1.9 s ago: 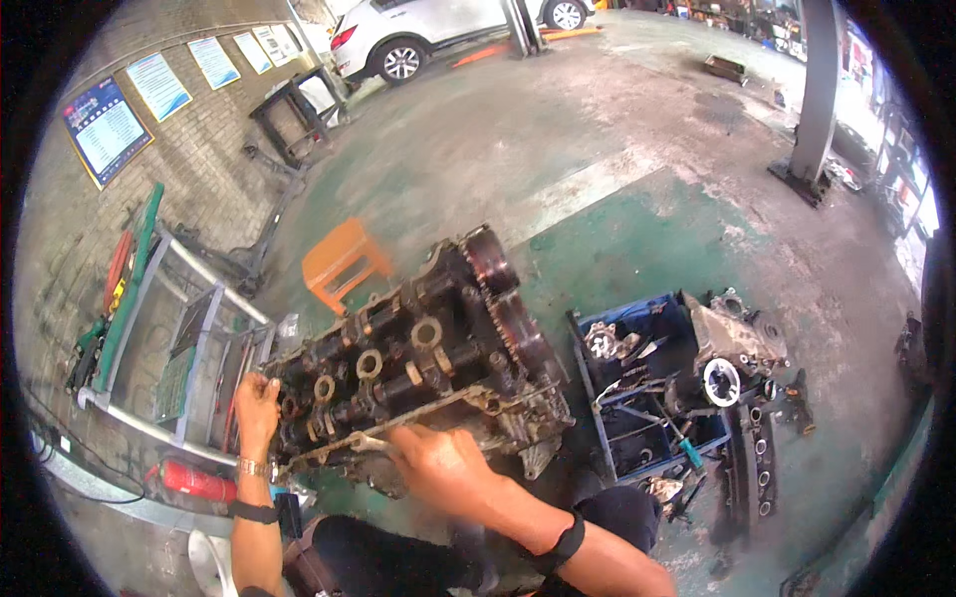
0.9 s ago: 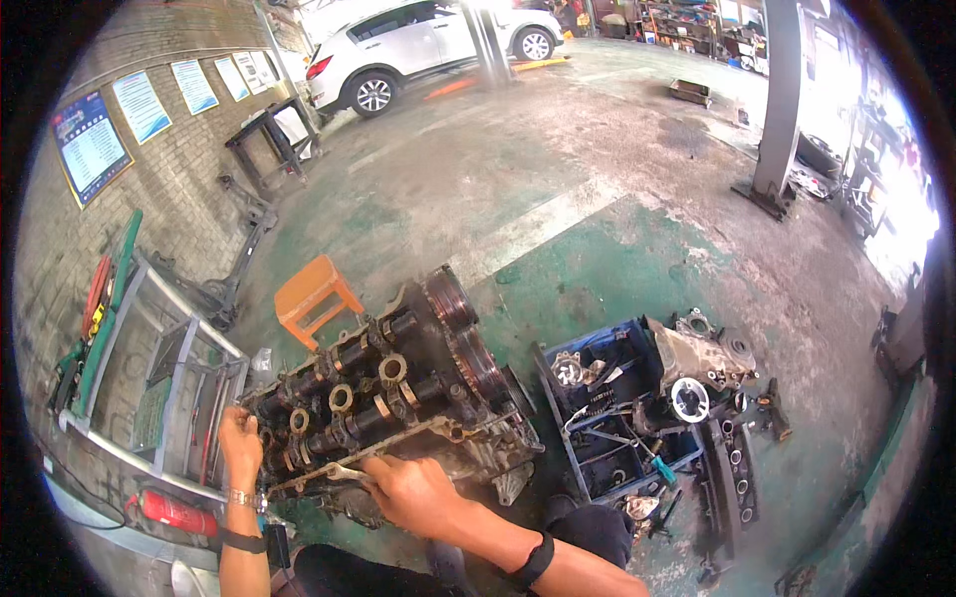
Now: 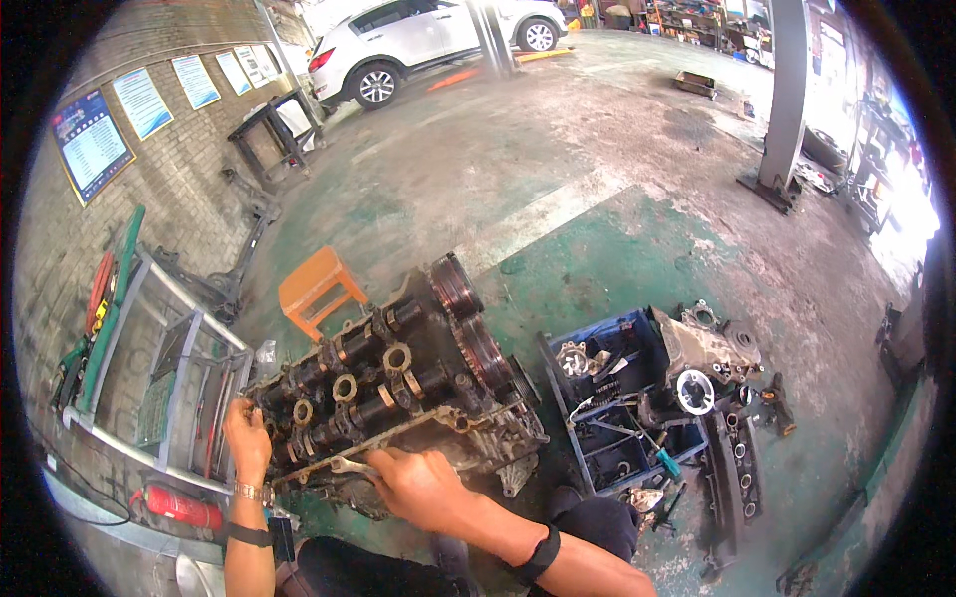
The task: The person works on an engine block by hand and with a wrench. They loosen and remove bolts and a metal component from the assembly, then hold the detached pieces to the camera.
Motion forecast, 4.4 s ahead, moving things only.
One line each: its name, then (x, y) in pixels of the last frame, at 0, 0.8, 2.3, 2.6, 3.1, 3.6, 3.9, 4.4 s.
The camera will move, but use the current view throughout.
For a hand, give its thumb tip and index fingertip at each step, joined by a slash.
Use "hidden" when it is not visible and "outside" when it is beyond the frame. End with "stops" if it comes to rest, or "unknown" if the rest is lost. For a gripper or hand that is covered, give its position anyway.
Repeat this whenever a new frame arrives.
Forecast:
silver open-end wrench: (354, 467) (350, 468) (353, 472) (353, 471) (352, 473) (364, 479) (373, 483) (369, 473)
long dark bolt: hidden hidden hidden hidden (231, 395) (466, 508) (587, 502) hidden
left hand: (255, 412)/(249, 405) (251, 407)/(246, 407) (253, 410)/(248, 405) (251, 405)/(246, 405) (229, 399)/(224, 392) (440, 520)/(450, 499) (553, 520)/(577, 495) (568, 501)/(563, 434)
right hand: (378, 477)/(384, 467) (376, 479)/(385, 473) (379, 483)/(385, 472) (379, 482)/(385, 473) (387, 490)/(387, 476) (375, 507)/(372, 494) (396, 492)/(397, 482) (421, 481)/(424, 478)

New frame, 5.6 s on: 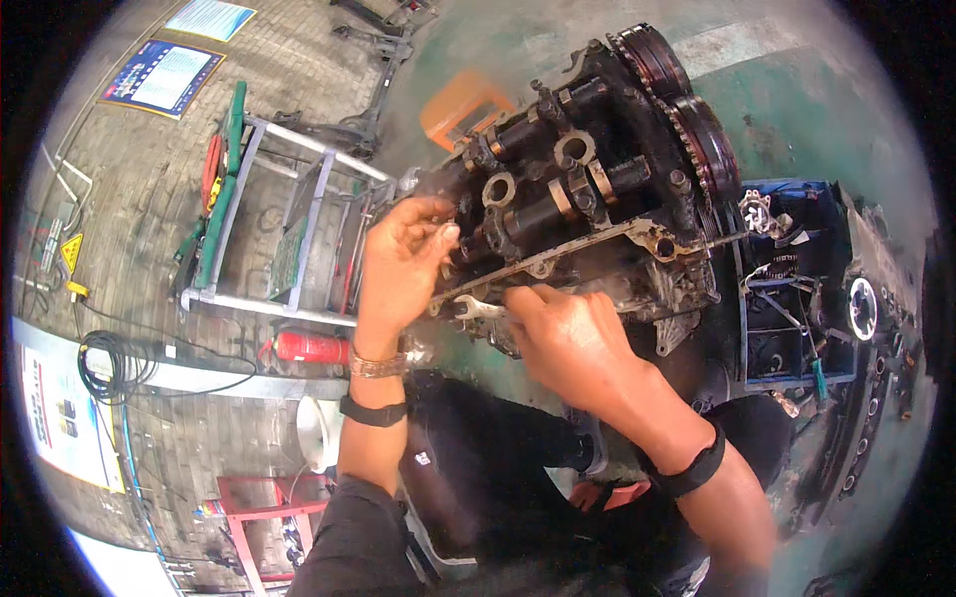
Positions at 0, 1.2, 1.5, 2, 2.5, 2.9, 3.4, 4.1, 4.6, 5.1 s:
silver open-end wrench: (484, 310) (460, 304) (464, 302) (464, 299) (467, 306) (490, 321) (494, 321) stops
left hand: (455, 228)/(452, 208) (436, 121)/(432, 111) (436, 115)/(428, 118) (425, 108)/(423, 103) (445, 125)/(440, 107) (467, 141)/(453, 124) (474, 169)/(474, 154) (475, 153)/(467, 154) (392, 107)/(419, 119) (414, 169)/(417, 160)
right hand: (519, 325)/(530, 315) (506, 329)/(505, 322) (509, 333)/(510, 324) (511, 332)/(509, 323) (518, 334)/(516, 329) (533, 336)/(538, 328) (528, 338)/(535, 322) (532, 339)/(537, 322) stops

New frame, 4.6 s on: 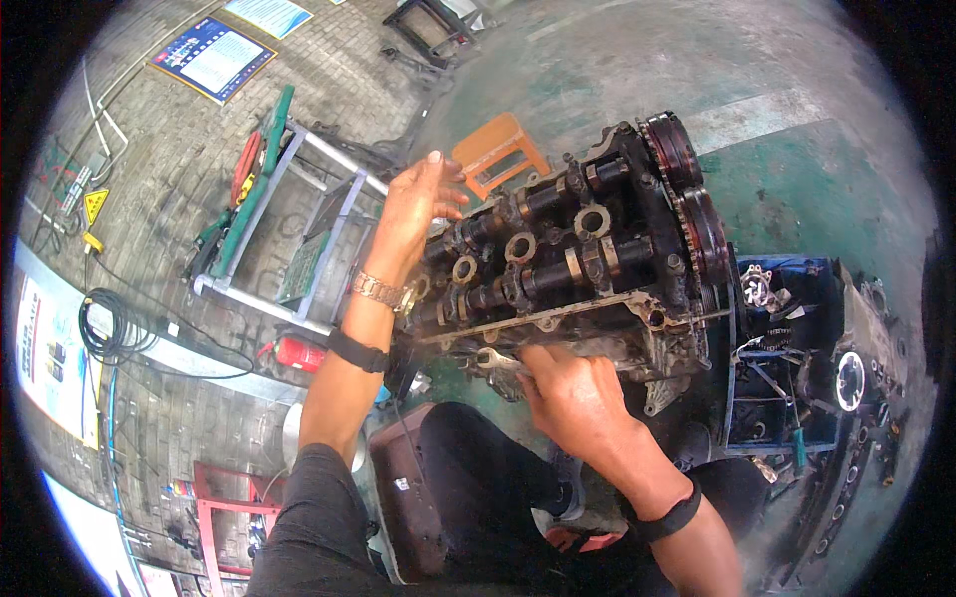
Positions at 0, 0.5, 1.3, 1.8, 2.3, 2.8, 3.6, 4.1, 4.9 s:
left hand: (437, 153)/(458, 167) (445, 212)/(449, 203) (451, 215)/(440, 224) (450, 217)/(446, 217) (449, 219)/(445, 218) (448, 217)/(437, 225) (449, 216)/(442, 216) (450, 213)/(436, 218) (449, 211)/(434, 214)

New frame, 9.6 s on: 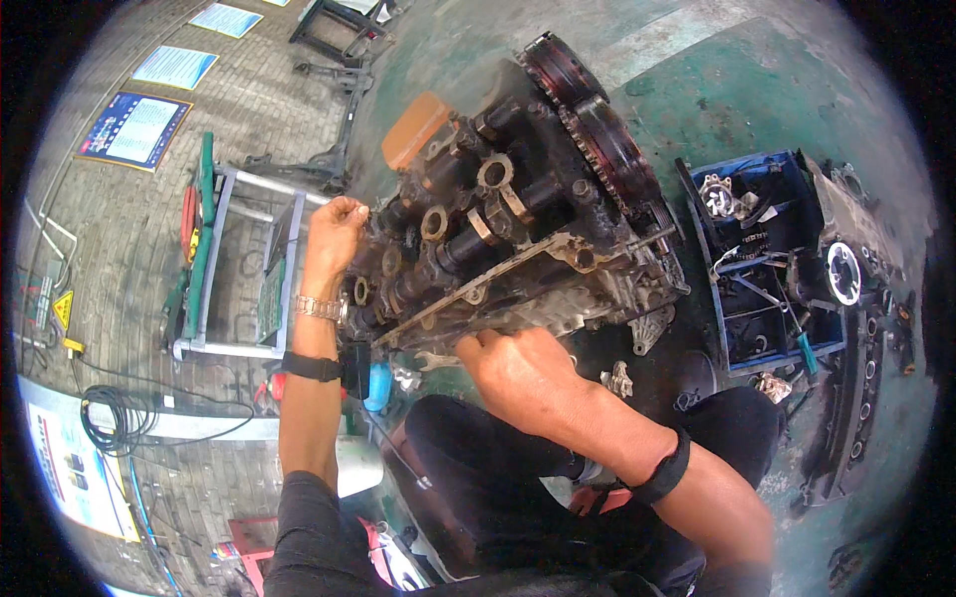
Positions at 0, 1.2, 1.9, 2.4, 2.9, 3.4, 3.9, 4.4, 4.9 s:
left hand: (367, 207)/(367, 214) (366, 203)/(360, 224) (365, 216)/(368, 209) (365, 207)/(362, 220) (363, 204)/(364, 208) (364, 211)/(362, 215) (353, 194)/(352, 213) (326, 192)/(329, 202) (369, 222)/(364, 221)

